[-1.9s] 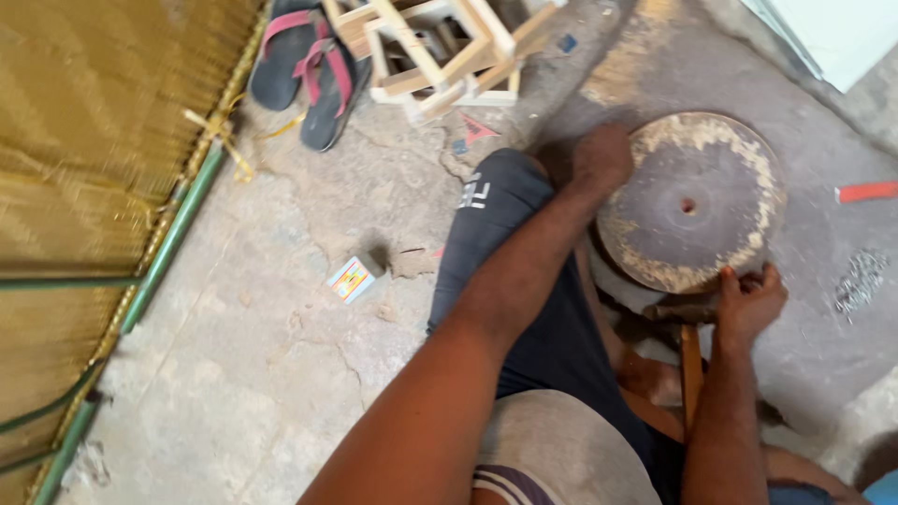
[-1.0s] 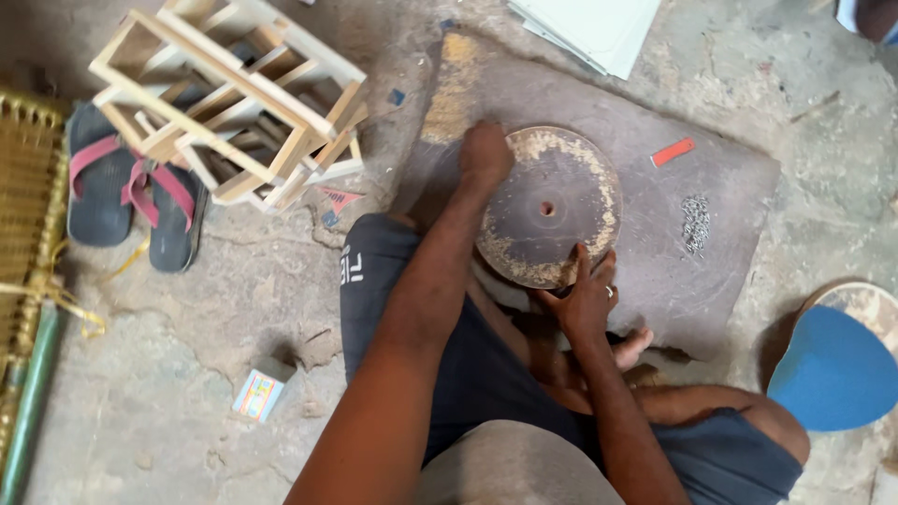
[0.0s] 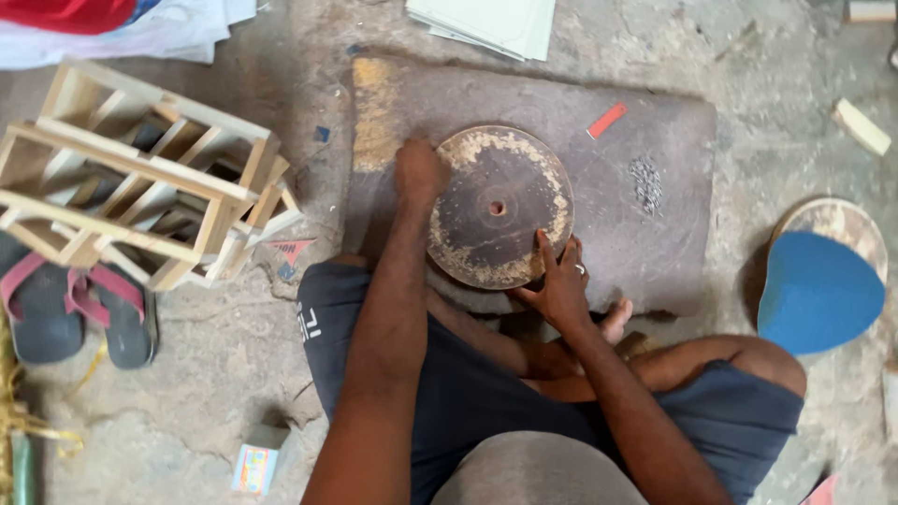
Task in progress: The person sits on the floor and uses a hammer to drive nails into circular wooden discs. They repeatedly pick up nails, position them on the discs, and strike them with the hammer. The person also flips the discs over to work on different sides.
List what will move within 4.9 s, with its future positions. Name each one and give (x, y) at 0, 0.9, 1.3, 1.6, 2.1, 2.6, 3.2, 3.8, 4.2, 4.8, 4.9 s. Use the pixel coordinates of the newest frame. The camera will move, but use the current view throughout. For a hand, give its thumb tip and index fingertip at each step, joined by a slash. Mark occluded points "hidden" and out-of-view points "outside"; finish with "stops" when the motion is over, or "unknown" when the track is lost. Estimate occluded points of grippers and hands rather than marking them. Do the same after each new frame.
worn dark wooden disc with centre hole: (497, 208) (535, 202) (597, 148) stops
blue sandpaper disc: (819, 292) (819, 292) (828, 322) (838, 344) (839, 259) stops
left hand: (429, 160)/(420, 156) (544, 199)/(536, 159) (551, 195)/(542, 158) (544, 187)/(527, 150) (586, 143)/(574, 108) (753, 135)/(773, 91) outside outside outside outside outside
right hand: (505, 291)/(534, 230) (568, 285)/(589, 231) (766, 312)/(825, 286) (825, 353)/(852, 346) (758, 401)/(778, 398) (772, 418)/(793, 416) (777, 401)/(808, 403) (807, 385)/(829, 387) (814, 384)/(833, 386) (771, 372)/(800, 381) (761, 377)/(791, 384)

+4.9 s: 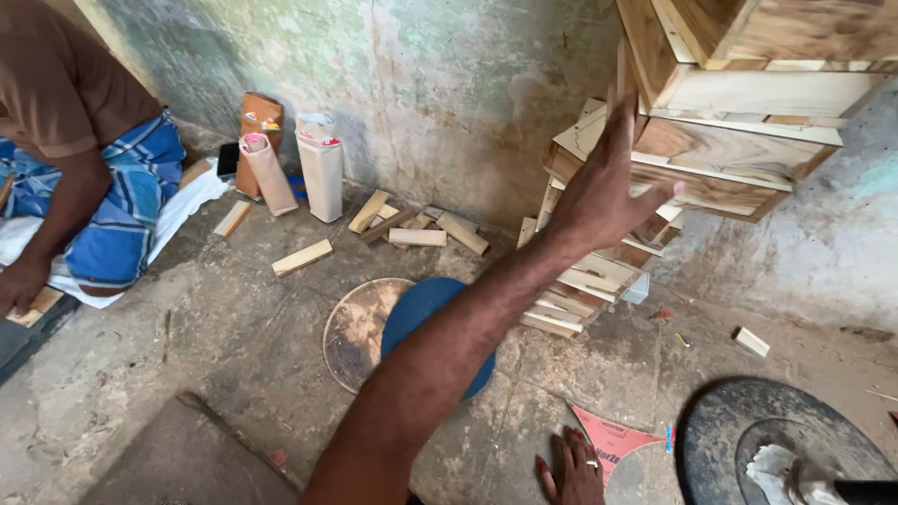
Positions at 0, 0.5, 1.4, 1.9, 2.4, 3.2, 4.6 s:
small thin dark marking tool: hidden hidden hidden hidden (337, 409) outside outside
left hand: (675, 189)/(619, 99) (517, 126)/(509, 85) (412, 461)/(411, 442) (328, 403)/(333, 397) (331, 407)/(332, 403) outside/(297, 498) outside
right hand: (541, 460)/(559, 432) (547, 467)/(563, 437) (579, 492)/(599, 474) (589, 479)/(607, 457) (587, 474)/(605, 451) (581, 464)/(599, 442) outside

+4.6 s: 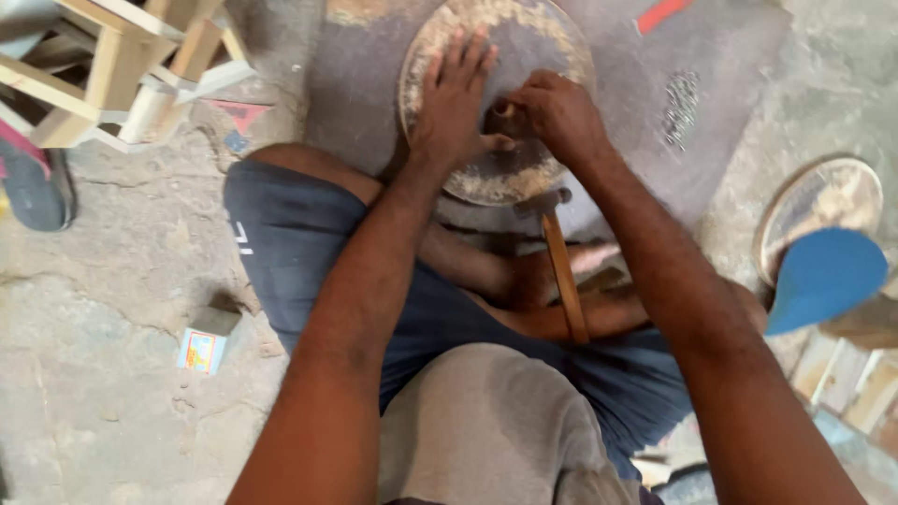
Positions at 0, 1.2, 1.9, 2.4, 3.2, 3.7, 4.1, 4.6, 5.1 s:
left hand: (509, 148)/(491, 51) (517, 150)/(501, 63) (521, 155)/(502, 64) (519, 146)/(500, 66) (504, 118)/(507, 109) (519, 155)/(497, 57) (520, 157)/(499, 66) (516, 148)/(497, 65) (512, 144)/(498, 62)

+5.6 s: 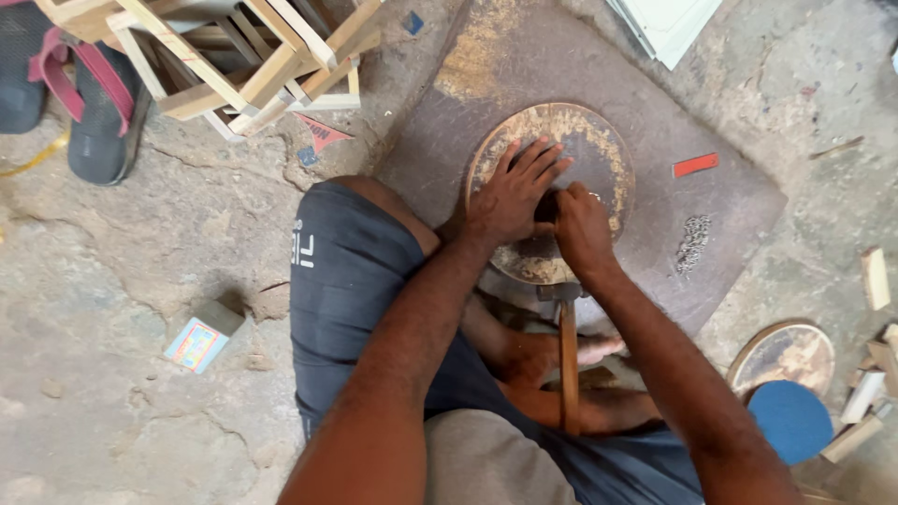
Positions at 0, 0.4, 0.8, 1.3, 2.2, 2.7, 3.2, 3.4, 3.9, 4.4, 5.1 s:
worn dark wooden disc with centre hole: (550, 192) (550, 192) (550, 192) (550, 192) (550, 192) (550, 192) (572, 215) (591, 211) (773, 301) (750, 329) (758, 343)
orange-backed NorZon sandpaper disc: hidden hidden hidden hidden hidden hidden hidden hidden (610, 219) (553, 193) (535, 185)
left hand: (558, 227)/(570, 152) (556, 233)/(568, 155) (550, 225)/(568, 152) (553, 197)/(580, 149) (557, 220)/(579, 143) (547, 237)/(559, 161) (512, 164)/(497, 129) (519, 153)/(507, 112) (581, 159)/(589, 120) (505, 149)/(525, 125) (479, 164)/(472, 152)
right hand: (549, 216)/(554, 198) (562, 197)/(555, 194) (565, 202)/(564, 188) (561, 193)/(562, 183) (545, 201)/(546, 192) (608, 247)/(617, 236) (578, 273)/(603, 263) (587, 273)/(610, 263) (796, 361)/(792, 348) (751, 377)/(737, 373) (655, 171)/(674, 180)

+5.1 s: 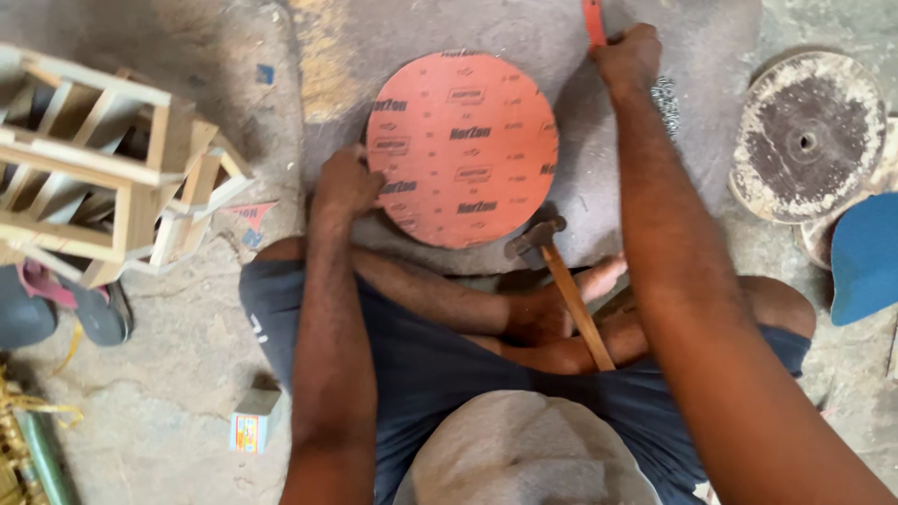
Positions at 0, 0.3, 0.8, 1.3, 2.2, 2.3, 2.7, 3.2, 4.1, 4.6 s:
hammer with wooden handle: (568, 290) (568, 290) (568, 290) (572, 267) (527, 187) (560, 179) (546, 205) (583, 197) (551, 208) (545, 212)
small flat red blade: (593, 22) (523, 122) (495, 206) (472, 162) (473, 163) (471, 162) hidden hidden hidden (457, 175)
left hand: (382, 173)/(374, 164) (431, 166)/(417, 140) (494, 191)/(492, 195) (462, 143)/(455, 136) (463, 144)/(455, 138) (462, 143)/(453, 138) (444, 137)/(439, 140) (456, 143)/(447, 136) (424, 117)/(419, 136) (445, 166)/(445, 145)
right hand: (590, 46)/(619, 40) (554, 130)/(556, 127) (517, 239)/(521, 221) (569, 299)/(576, 285) (532, 215)/(548, 193) (550, 204)/(564, 197) (536, 237)/(543, 242) (558, 234)/(559, 219) (542, 245)/(552, 250) (538, 245)/(550, 246)

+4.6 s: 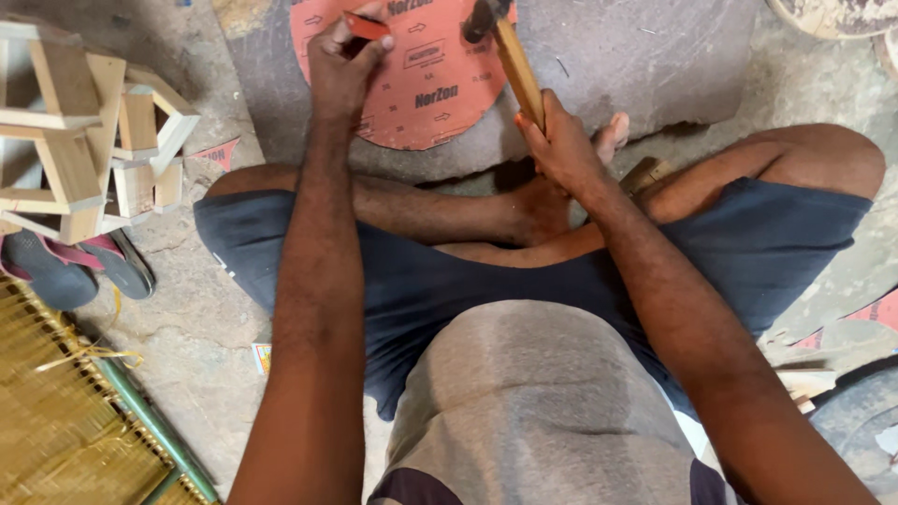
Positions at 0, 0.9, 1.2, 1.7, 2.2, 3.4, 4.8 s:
hammer with wooden handle: (516, 73) (498, 63) (463, 84) (513, 84) (506, 75) (508, 91) (526, 84)
small flat red blade: (368, 27) (380, 44) (384, 39) (391, 32) (384, 31) (374, 15) (437, 13)
left hand: (391, 41)/(384, 13) (400, 49)/(394, 22) (403, 49)/(400, 33) (409, 45)/(402, 18) (404, 45)/(400, 26) (399, 32)/(385, 42) (449, 29)/outside
right hand: (517, 117)/(533, 117) (509, 122)/(516, 106) (463, 112)/(472, 64) (518, 129)/(537, 127) (517, 125)/(535, 120) (517, 138)/(529, 125) (529, 126)/(544, 121)

